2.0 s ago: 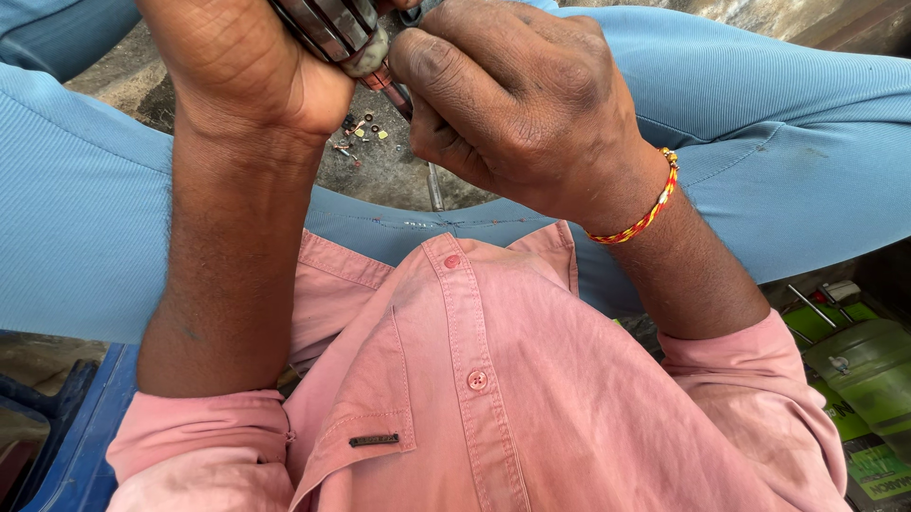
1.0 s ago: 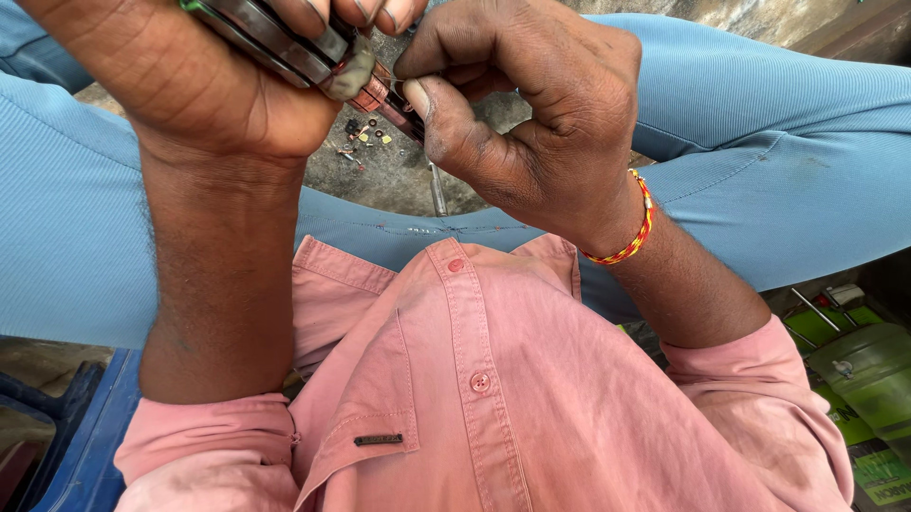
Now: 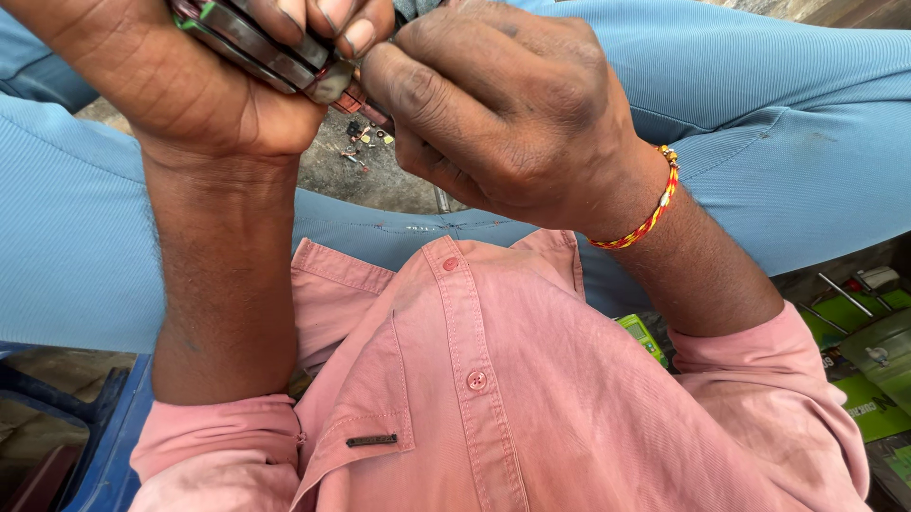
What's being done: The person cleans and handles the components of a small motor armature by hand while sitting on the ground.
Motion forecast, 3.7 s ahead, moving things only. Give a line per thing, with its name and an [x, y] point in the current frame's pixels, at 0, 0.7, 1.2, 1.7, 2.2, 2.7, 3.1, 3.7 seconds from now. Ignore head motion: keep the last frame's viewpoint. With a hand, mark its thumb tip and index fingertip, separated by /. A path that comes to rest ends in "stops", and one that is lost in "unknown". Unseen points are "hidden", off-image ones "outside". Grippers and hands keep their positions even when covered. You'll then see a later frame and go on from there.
small motor armature with copper commutator: [276, 50] [195, 2] [263, 5] [287, 12] [294, 17] [303, 18] [320, 25] [258, 10]
thin bent metal pin: [369, 104] [354, 129] [379, 58] [371, 66] [372, 67] [373, 66] [385, 69] [401, 73]
left hand: outside/[258, 45] outside outside outside outside outside outside outside
right hand: [449, 92]/[401, 72] [389, 142]/[389, 126] [414, 65]/[412, 47] [416, 69]/[404, 54] [419, 68]/[406, 58] [423, 70]/[405, 55] [414, 89]/[394, 64] [455, 94]/[428, 73]

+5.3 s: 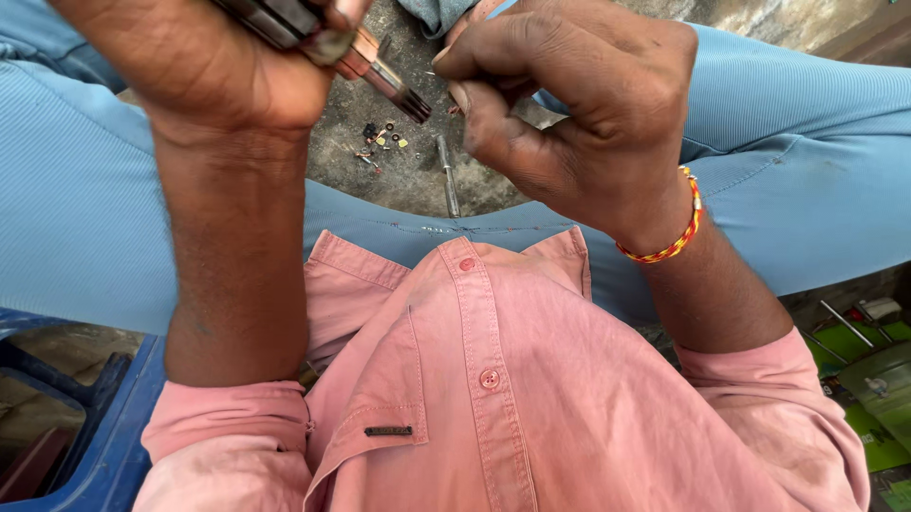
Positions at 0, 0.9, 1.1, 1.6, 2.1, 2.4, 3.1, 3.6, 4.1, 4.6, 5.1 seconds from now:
small motor armature with copper commutator: [285, 17] [299, 54] [297, 57] [279, 48] [288, 58] [304, 54] [256, 45] [258, 65] outside outside [356, 2]
thin bent metal pin: [438, 77] [401, 100] [398, 99] [406, 91] [397, 101] [398, 103] [399, 106] [400, 109] outside outside outside
left hand: outside/[227, 2] outside/[252, 34] outside/[256, 41] outside/[235, 27] outside/[241, 34] outside/[259, 37] outside/[210, 9] outside/[180, 26] outside [482, 4]/outside outside
right hand: [484, 87]/[461, 72] [435, 82]/[428, 81] [432, 82]/[425, 78] [443, 94]/[430, 84] [429, 93]/[424, 80] [430, 103]/[422, 86] [436, 135]/[431, 100] [440, 106]/[427, 87] [497, 13]/outside outside outside

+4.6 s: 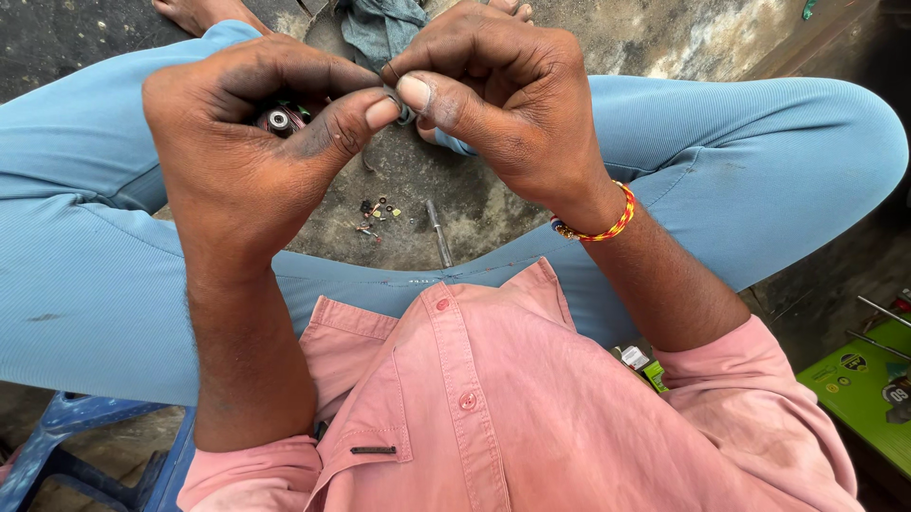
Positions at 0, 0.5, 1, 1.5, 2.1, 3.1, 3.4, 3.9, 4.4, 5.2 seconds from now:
small motor armature with copper commutator: [285, 121] [298, 129] [302, 128] [334, 163] [337, 114] [324, 116] [333, 121] [316, 118] [305, 120] [262, 120]
thin bent metal pin: [393, 90] [374, 94] [379, 108] [370, 87] [399, 52] [391, 53] [401, 50] [400, 65] [375, 93] [338, 134]
left hand: [385, 112]/[361, 94] [382, 106]/[362, 107] [376, 118]/[368, 121] [360, 87]/[359, 97] [396, 77]/[379, 90] [373, 66]/[362, 39] [366, 72]/[365, 45] [362, 74]/[357, 72] [248, 40]/[287, 94] [124, 46]/[213, 106]
right hand: [420, 92]/[405, 79] [415, 89]/[404, 59] [408, 101]/[405, 85] [411, 92]/[405, 63] [443, 39]/[420, 35] [418, 62]/[403, 77] [417, 78]/[402, 68] [422, 85]/[408, 83] [421, 63]/[409, 87] [351, 133]/[368, 125]

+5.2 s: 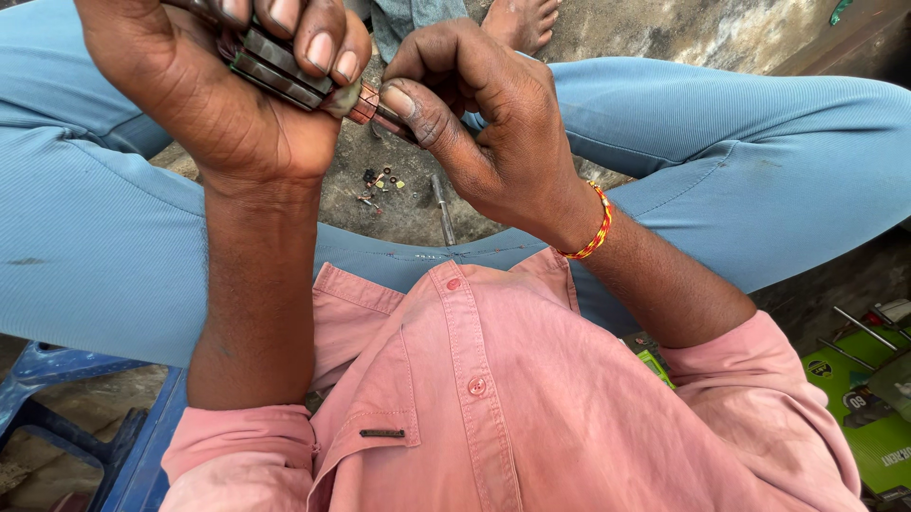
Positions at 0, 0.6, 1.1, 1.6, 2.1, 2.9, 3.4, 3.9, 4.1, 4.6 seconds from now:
small motor armature with copper commutator: [289, 71] [290, 70] [300, 79] [255, 87] [269, 111] [289, 113] [294, 108] [274, 105] [272, 98] [304, 61]
thin bent metal pin: [379, 94] [375, 93] [382, 104] [389, 116] [372, 125] hidden hidden hidden [369, 131] hidden
left hand: outside/[237, 48] outside/[243, 54] outside/[259, 64] outside/[188, 55] outside/[218, 89] outside/[239, 86] outside/[252, 94] outside/[226, 79] outside/[213, 60] outside/[271, 15]
right hand: [393, 94]/[411, 88] [389, 97]/[408, 87] [413, 122]/[397, 106] [407, 129]/[417, 112] [386, 129]/[402, 117] [398, 131]/[385, 114] [400, 153]/[389, 123] [403, 146]/[392, 128] [386, 144]/[388, 121] [390, 155]/[371, 135]

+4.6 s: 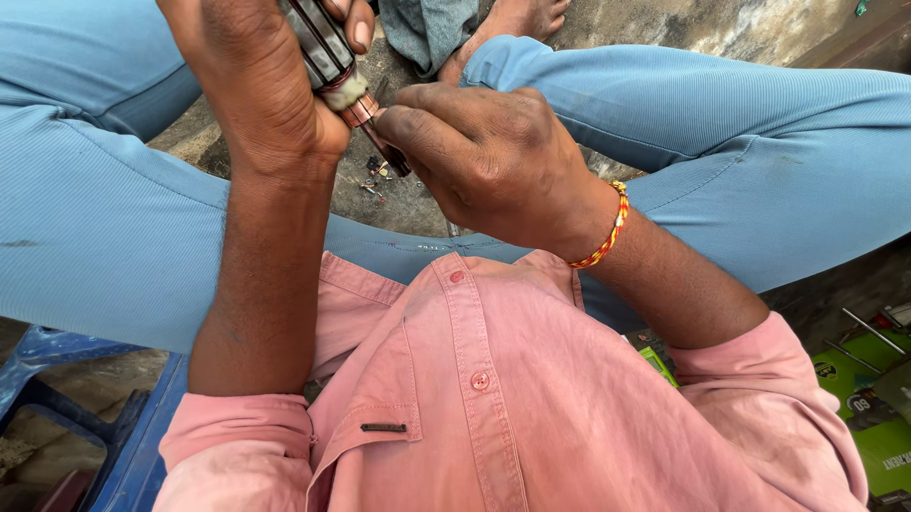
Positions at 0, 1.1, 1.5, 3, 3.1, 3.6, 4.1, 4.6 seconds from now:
small motor armature with copper commutator: [317, 46] [318, 66] [302, 56] [311, 50] [312, 49] [321, 61] [358, 94] [382, 108]
thin bent metal pin: hidden hidden [418, 81] [394, 116] [389, 117] [380, 121] hidden hidden
left hand: outside outside/[304, 35] outside/[273, 29] outside/[289, 2] outside/[290, 4] outside/[305, 8] outside outside/[365, 23]
right hand: [403, 146]/[385, 125] [416, 138]/[407, 130] [431, 102]/[424, 73] [416, 115]/[431, 115] [407, 118]/[423, 119] [395, 126]/[403, 111] [423, 145]/[430, 126] [436, 169]/[433, 140]

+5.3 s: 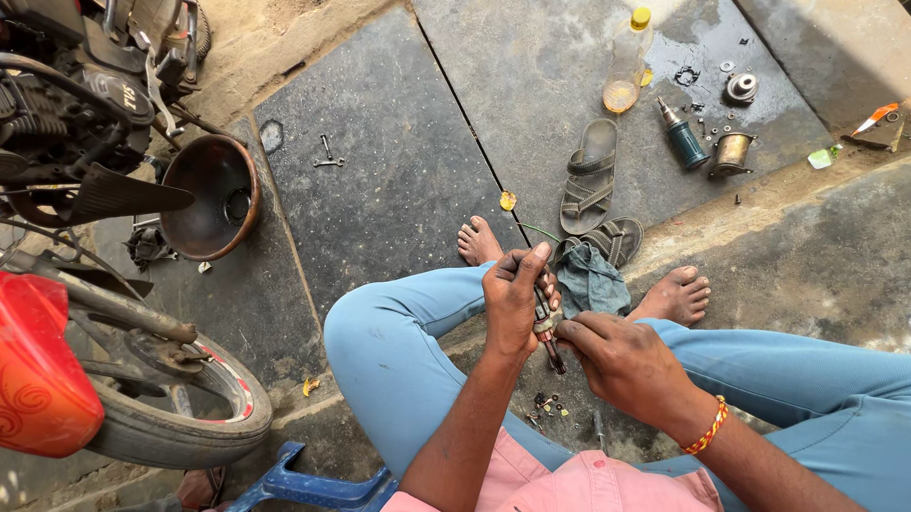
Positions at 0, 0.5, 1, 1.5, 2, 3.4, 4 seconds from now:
small motor armature with copper commutator: [539, 307] [540, 308] [514, 291] [527, 297] [533, 298] hidden hidden
left hand: [541, 250]/[538, 271] [541, 251]/[536, 271] [507, 236]/[508, 252] [518, 240]/[519, 262] [527, 244]/[527, 260] outside [552, 286]/[569, 178]
right hand: [575, 352]/[561, 329] [574, 358]/[564, 336] [593, 336]/[592, 320] [569, 357]/[571, 351] [554, 368]/[554, 368] [544, 276]/[539, 272] [456, 351]/[452, 349]

